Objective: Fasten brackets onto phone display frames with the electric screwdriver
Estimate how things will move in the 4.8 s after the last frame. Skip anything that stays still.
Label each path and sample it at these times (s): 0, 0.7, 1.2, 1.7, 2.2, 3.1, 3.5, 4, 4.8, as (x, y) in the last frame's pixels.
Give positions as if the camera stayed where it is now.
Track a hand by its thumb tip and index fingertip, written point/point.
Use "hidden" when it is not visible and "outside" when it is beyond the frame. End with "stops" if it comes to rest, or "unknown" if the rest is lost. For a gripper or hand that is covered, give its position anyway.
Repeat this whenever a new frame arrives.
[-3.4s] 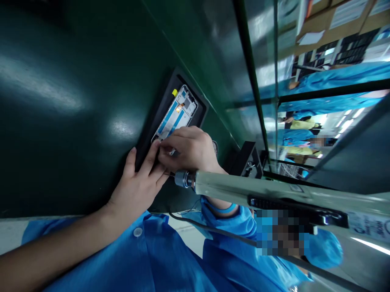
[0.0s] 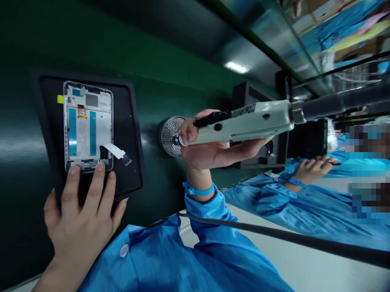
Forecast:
white electric screwdriver: (238, 127) (168, 150) (26, 196) hidden hidden (62, 199) (55, 195) (61, 194) outside
phone display frame with white flex cable: (88, 127) (99, 124) (98, 125) (78, 135) (79, 135) (101, 126) (100, 125) (100, 123) (97, 124)
left hand: (122, 202)/(117, 175) (125, 194)/(123, 172) (124, 196)/(122, 174) (101, 193)/(105, 185) (98, 190)/(102, 195) (132, 197)/(129, 175) (130, 195)/(134, 178) (130, 195)/(133, 178) (127, 195)/(131, 176)

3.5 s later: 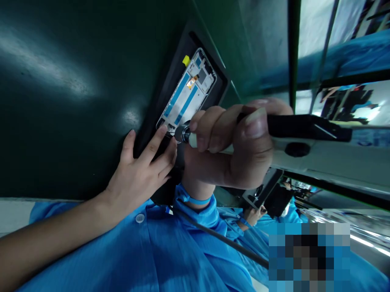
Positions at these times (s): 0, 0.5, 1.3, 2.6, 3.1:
white electric screwdriver: (302, 152) (285, 151) hidden (277, 149) hidden
left hand: (166, 172)/(187, 159) (168, 171)/(183, 159) (166, 171)/(184, 157) (168, 171)/(178, 155) (167, 171)/(178, 155)
right hand: (243, 110)/(255, 112) (226, 106)/(215, 117) unknown

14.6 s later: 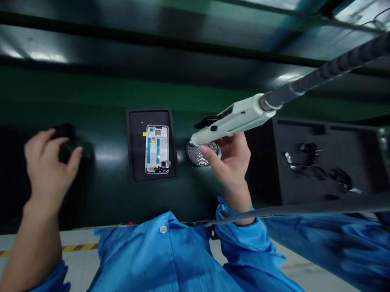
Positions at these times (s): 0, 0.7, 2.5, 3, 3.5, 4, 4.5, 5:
white electric screwdriver: (232, 122) (223, 127) stops
small metal bracket: hidden (160, 164) hidden (159, 176) (159, 177) (160, 175) stops
left hand: (85, 149)/(70, 138) (161, 183)/(163, 178) unknown
right hand: (201, 148)/(215, 127) (167, 163)/(171, 161) (165, 194)/(163, 182) (168, 180)/(163, 178) (164, 175)/(163, 175) (162, 176)/(163, 176) (162, 176)/(165, 177) (165, 173)/(165, 173)

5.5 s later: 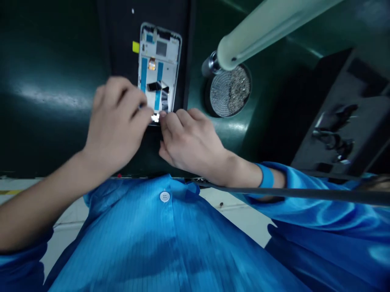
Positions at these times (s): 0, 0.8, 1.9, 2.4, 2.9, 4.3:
white electric screwdriver: (274, 24) (334, 36) (366, 56) outside (283, 47) (285, 54)
small metal bracket: (155, 118) (154, 110) (148, 112) (152, 114) stops
left hand: (154, 121)/(151, 117) (161, 147)/(177, 126) (165, 150)/(175, 121) (167, 148)/(174, 123) stops
right hand: (161, 139)/(151, 122) (279, 40)/outside (277, 45)/(277, 31) (290, 43)/(326, 28) (140, 66)/(155, 51) (164, 65)/(176, 49)

